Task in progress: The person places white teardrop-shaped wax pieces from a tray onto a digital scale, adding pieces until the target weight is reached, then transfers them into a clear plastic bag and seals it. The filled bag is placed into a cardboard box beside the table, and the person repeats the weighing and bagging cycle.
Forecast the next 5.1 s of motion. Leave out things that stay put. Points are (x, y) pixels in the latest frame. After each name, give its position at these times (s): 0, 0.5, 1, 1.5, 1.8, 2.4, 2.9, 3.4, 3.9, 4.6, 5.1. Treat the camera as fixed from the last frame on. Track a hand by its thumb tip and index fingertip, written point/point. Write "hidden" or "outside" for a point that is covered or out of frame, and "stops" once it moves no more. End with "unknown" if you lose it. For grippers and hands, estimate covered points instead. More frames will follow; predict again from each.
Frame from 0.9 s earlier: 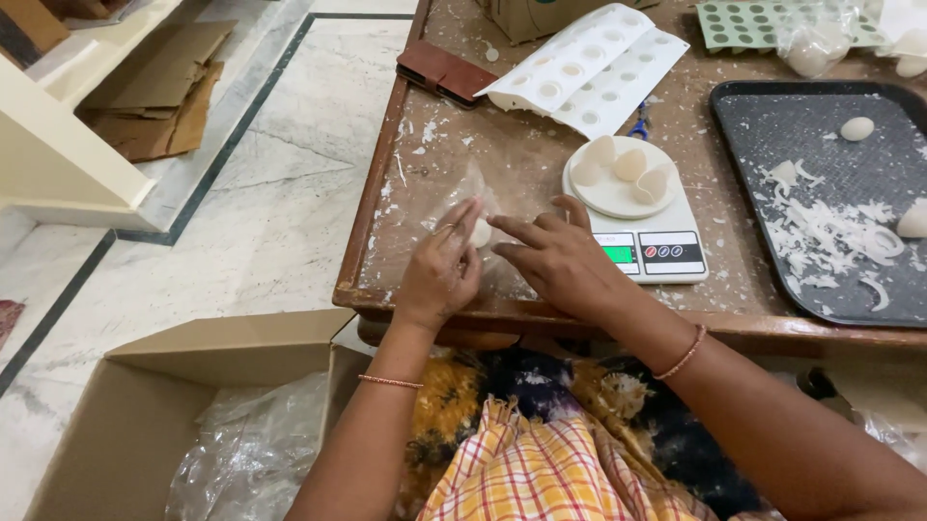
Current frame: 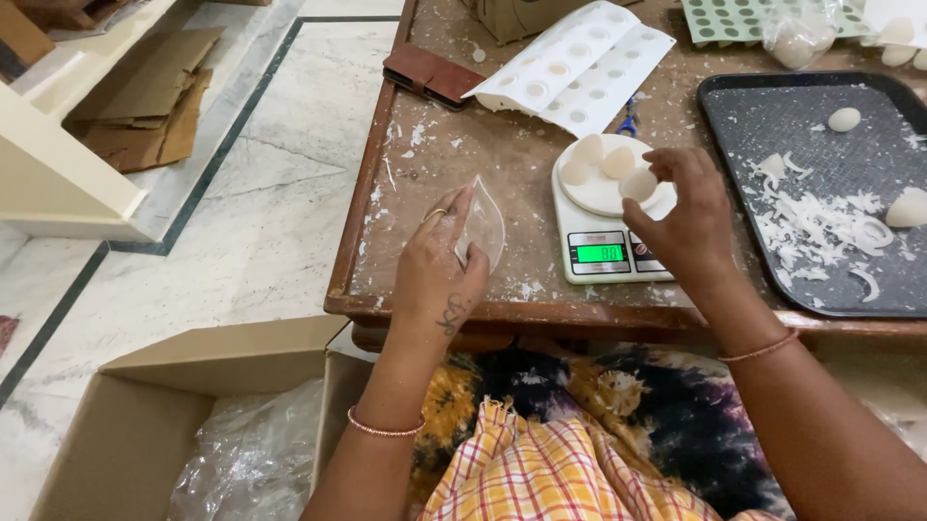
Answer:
clear plastic bag: (482, 229) (495, 232) (521, 269) (522, 269) (476, 225) (509, 228) (510, 231) (521, 250) (516, 251) (518, 266) (518, 266)
white teardrop wax piece: (637, 185) (578, 225) (507, 271) (509, 273) (478, 240) hidden hidden hidden hidden hidden hidden
white teardrop wax piece: (650, 169) (650, 169) (650, 169) (655, 178) (672, 185) hidden hidden hidden hidden hidden hidden
cream teardrop wax piece: (618, 162) (618, 162) (618, 162) (618, 162) (618, 162) (618, 162) (621, 165) (623, 168) (518, 260) (510, 274) (508, 273)
white teardrop wax piece: (575, 171) (575, 171) (575, 171) (575, 171) (575, 171) (575, 171) (575, 171) (575, 171) (575, 171) (575, 171) (593, 182)
left hand: (471, 244)/(471, 183) (490, 251)/(495, 187) (482, 256)/(511, 214) (486, 264)/(517, 243) (452, 226)/(453, 174) (496, 255)/(499, 191) (493, 259)/(497, 193) (510, 286)/(509, 215) (498, 290)/(507, 212) (499, 296)/(511, 219) (500, 295)/(512, 217)
right hand: (630, 204)/(651, 161) (515, 246)/(520, 223) (634, 175)/(633, 163) (650, 185)/(648, 168) (662, 192)/(662, 179) (596, 221)/(593, 198) (601, 195)/(593, 175) (616, 185)/(623, 149) (529, 278)/(531, 245) (591, 182)/(574, 165) (594, 200)/(598, 174)

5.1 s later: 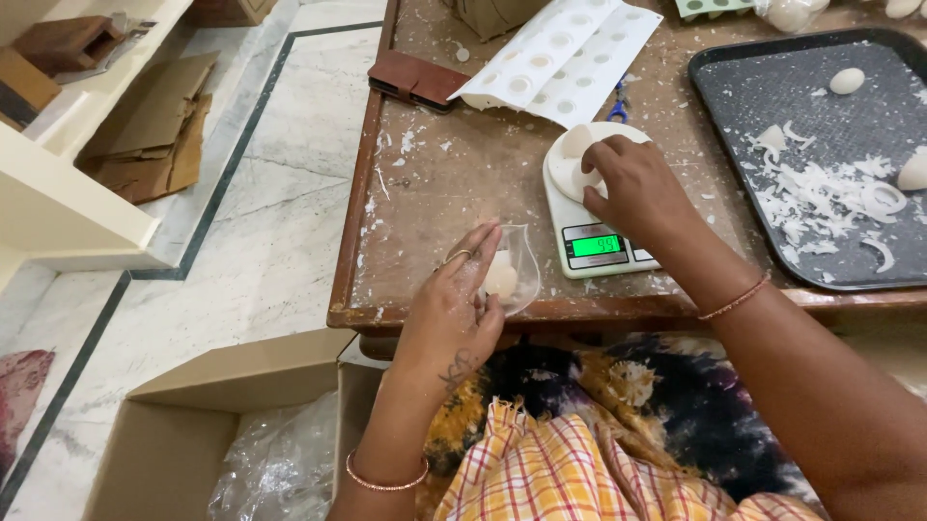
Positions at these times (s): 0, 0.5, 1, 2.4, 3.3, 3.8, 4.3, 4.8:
white teardrop wax piece: (584, 175) (589, 182) hidden (503, 256) hidden hidden hidden hidden
white teardrop wax piece: (575, 142) (575, 142) (575, 142) (578, 144) (514, 255) hidden hidden hidden
left hand: (494, 300)/(500, 221) (494, 299)/(499, 222) (489, 297)/(499, 215) (493, 297)/(500, 227) (465, 289)/(488, 216) (464, 291)/(503, 227) (514, 301)/(467, 221) (498, 290)/(494, 265)
right hand: (587, 194)/(589, 167) (586, 205)/(597, 166) (520, 280)/(513, 268) (584, 173)/(583, 151) (523, 266)/(542, 222) (503, 310)/(497, 282) (535, 293)/(539, 280) (550, 273)/(549, 263)

